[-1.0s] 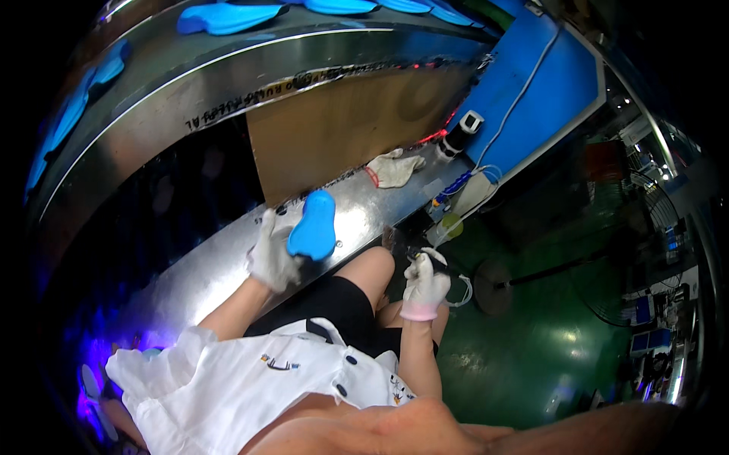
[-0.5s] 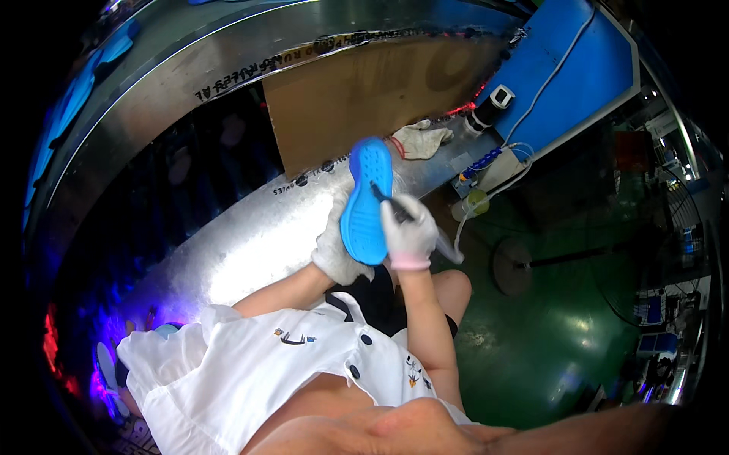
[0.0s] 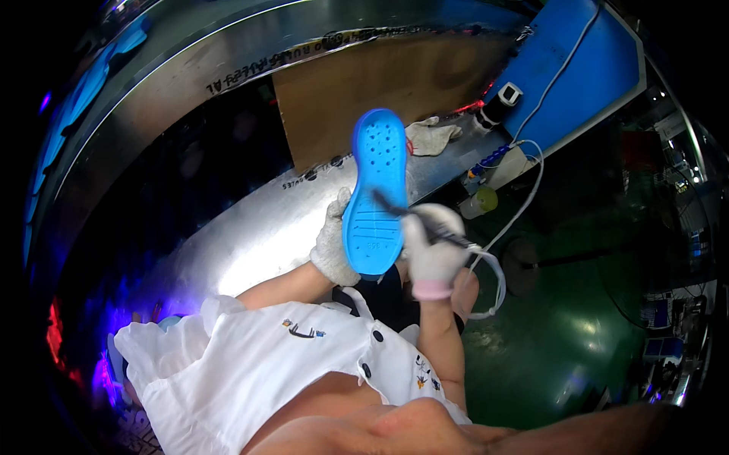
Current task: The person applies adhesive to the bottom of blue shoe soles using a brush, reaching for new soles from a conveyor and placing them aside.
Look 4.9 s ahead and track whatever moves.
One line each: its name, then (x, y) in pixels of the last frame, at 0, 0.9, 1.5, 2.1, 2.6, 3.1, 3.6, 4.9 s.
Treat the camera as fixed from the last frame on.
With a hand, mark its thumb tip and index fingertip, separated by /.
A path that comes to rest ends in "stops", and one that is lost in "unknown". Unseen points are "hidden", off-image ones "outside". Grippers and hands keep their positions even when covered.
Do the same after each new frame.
blue shoe sole: (377, 192) (379, 179) (390, 220) (381, 209) (374, 199) (368, 187) (346, 175) outside
blue shoe sole: hidden hidden hidden hidden hidden hidden (99, 69) (339, 190)
black glue brush with hose: (419, 221) (393, 245) (382, 262) (398, 258) (401, 274) (394, 269) (391, 274) (439, 228)
left hand: (341, 190)/(386, 197) (341, 152)/(397, 170) (367, 185)/(386, 191) (372, 170)/(392, 182) (356, 173)/(378, 174) (353, 156)/(371, 165) (308, 126)/(367, 163) (328, 257)/(333, 251)
right hand: (405, 215)/(415, 208) (371, 247)/(380, 233) (367, 266)/(368, 251) (381, 263)/(382, 247) (394, 270)/(392, 254) (395, 263)/(395, 251) (377, 276)/(379, 261) (434, 229)/(439, 220)

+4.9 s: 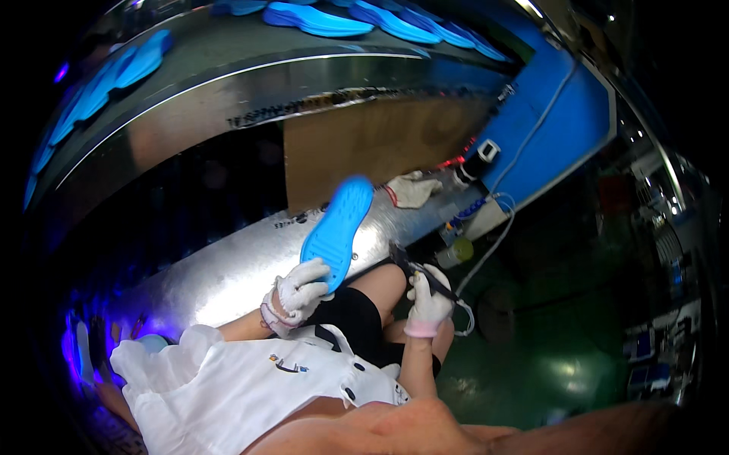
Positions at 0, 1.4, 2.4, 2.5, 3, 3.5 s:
blue shoe sole: (337, 232) (384, 242) (379, 238) (377, 231) (387, 237) (389, 261)
black glue brush with hose: (424, 274) (418, 262) (380, 268) (347, 301) (390, 287) (374, 309)
left hand: (319, 293)/(325, 288) (323, 243)/(387, 265) (318, 238)/(375, 248) (319, 236)/(375, 246) (334, 213)/(376, 228) (369, 214)/(381, 237)
right hand: (419, 275)/(424, 267) (401, 253)/(411, 248) (372, 268)/(376, 256) (351, 288)/(351, 277) (368, 289)/(375, 278) (362, 306)/(363, 293)

